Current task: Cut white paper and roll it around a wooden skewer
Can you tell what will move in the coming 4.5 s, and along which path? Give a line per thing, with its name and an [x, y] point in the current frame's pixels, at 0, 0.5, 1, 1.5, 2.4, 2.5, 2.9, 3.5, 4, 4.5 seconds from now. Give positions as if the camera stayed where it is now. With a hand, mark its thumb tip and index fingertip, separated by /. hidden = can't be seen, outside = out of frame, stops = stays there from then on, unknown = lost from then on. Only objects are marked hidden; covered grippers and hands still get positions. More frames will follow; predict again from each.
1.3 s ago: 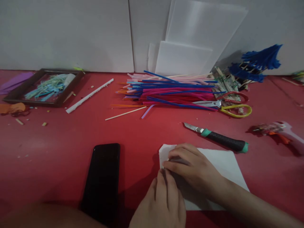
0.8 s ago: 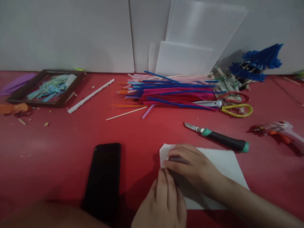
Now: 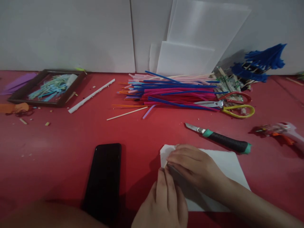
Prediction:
long wooden skewer: [127, 113] [127, 113] [127, 113] [127, 113] [127, 113] [127, 113] [127, 113] [124, 118] [143, 130] hidden
short wooden stick piece: [166, 165] [166, 165] [166, 165] [166, 165] [199, 132] [201, 121] stops
black and green utility knife: [219, 139] [219, 139] [219, 139] [219, 139] [219, 139] [219, 139] [219, 139] [210, 135] [211, 133] [216, 134]
left hand: [174, 197]/[176, 185] [176, 197]/[175, 185] [174, 197]/[175, 185] [172, 195]/[175, 185] [129, 118]/[131, 120] [126, 118]/[126, 116] [130, 126]/[128, 118] [126, 122]/[124, 115] [126, 131]/[132, 134] [159, 171]/[158, 170]
right hand: [173, 161]/[167, 164] [173, 160]/[167, 166] [173, 161]/[167, 164] [174, 160]/[167, 164] [203, 126]/[199, 130] [205, 119]/[203, 125] [210, 119]/[204, 117] [205, 133]/[204, 127] [209, 134]/[201, 128] [185, 167]/[179, 176]

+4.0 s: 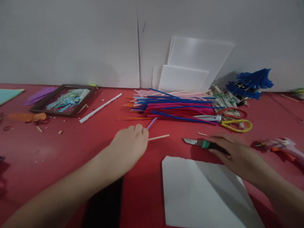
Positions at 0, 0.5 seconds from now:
left hand: [132, 140]/[137, 144] [162, 182]/[161, 181]
right hand: [210, 146]/[203, 141] [188, 179]/[182, 188]

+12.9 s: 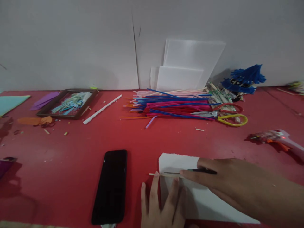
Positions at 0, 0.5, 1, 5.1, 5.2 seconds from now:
black and green utility knife: [194, 172] [194, 173] [195, 174] hidden [213, 137]

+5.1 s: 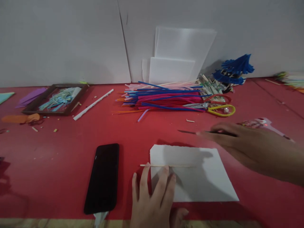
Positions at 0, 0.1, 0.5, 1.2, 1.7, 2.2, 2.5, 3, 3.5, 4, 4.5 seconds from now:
white paper sheet: [189, 172] [189, 172] [189, 172] [188, 172] [186, 162] stops
long wooden skewer: [168, 166] [169, 166] [169, 164] [172, 167] [172, 158] [171, 162] [171, 159] [177, 163] [185, 149] [181, 169] [178, 168]
black and green utility knife: hidden [202, 128] [191, 130] stops
left hand: [177, 199]/[173, 176] [178, 200]/[173, 176] [176, 200]/[172, 177] [174, 205]/[176, 196] [169, 197]/[173, 185] [155, 194]/[171, 183] [159, 194]/[170, 184] [165, 195]/[171, 186] stops

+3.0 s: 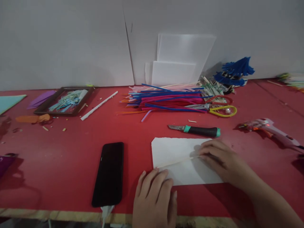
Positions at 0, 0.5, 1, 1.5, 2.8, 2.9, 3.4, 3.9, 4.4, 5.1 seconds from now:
white paper sheet: [187, 160] [187, 160] [187, 160] [186, 160] [181, 166] [181, 165] [184, 160] stops
long wooden skewer: [180, 161] [188, 148] [183, 166] [181, 166] [181, 159] [180, 159] [180, 158] [178, 165] [176, 164] [175, 165]
left hand: [168, 190]/[174, 182] [168, 190]/[174, 184] [169, 191]/[173, 183] [169, 191]/[173, 182] [174, 199]/[174, 190] [174, 198]/[175, 189] [180, 199]/[174, 182] [187, 204]/[177, 178] [187, 206]/[175, 175] [187, 201]/[175, 173]
right hand: [202, 154]/[198, 155] [205, 149]/[199, 151] [198, 162]/[196, 165] [195, 160]/[195, 163] [191, 159]/[190, 163] [191, 159]/[188, 161] [191, 159]/[188, 161] [190, 163]/[183, 166] [188, 162]/[179, 165] [190, 161]/[180, 164]

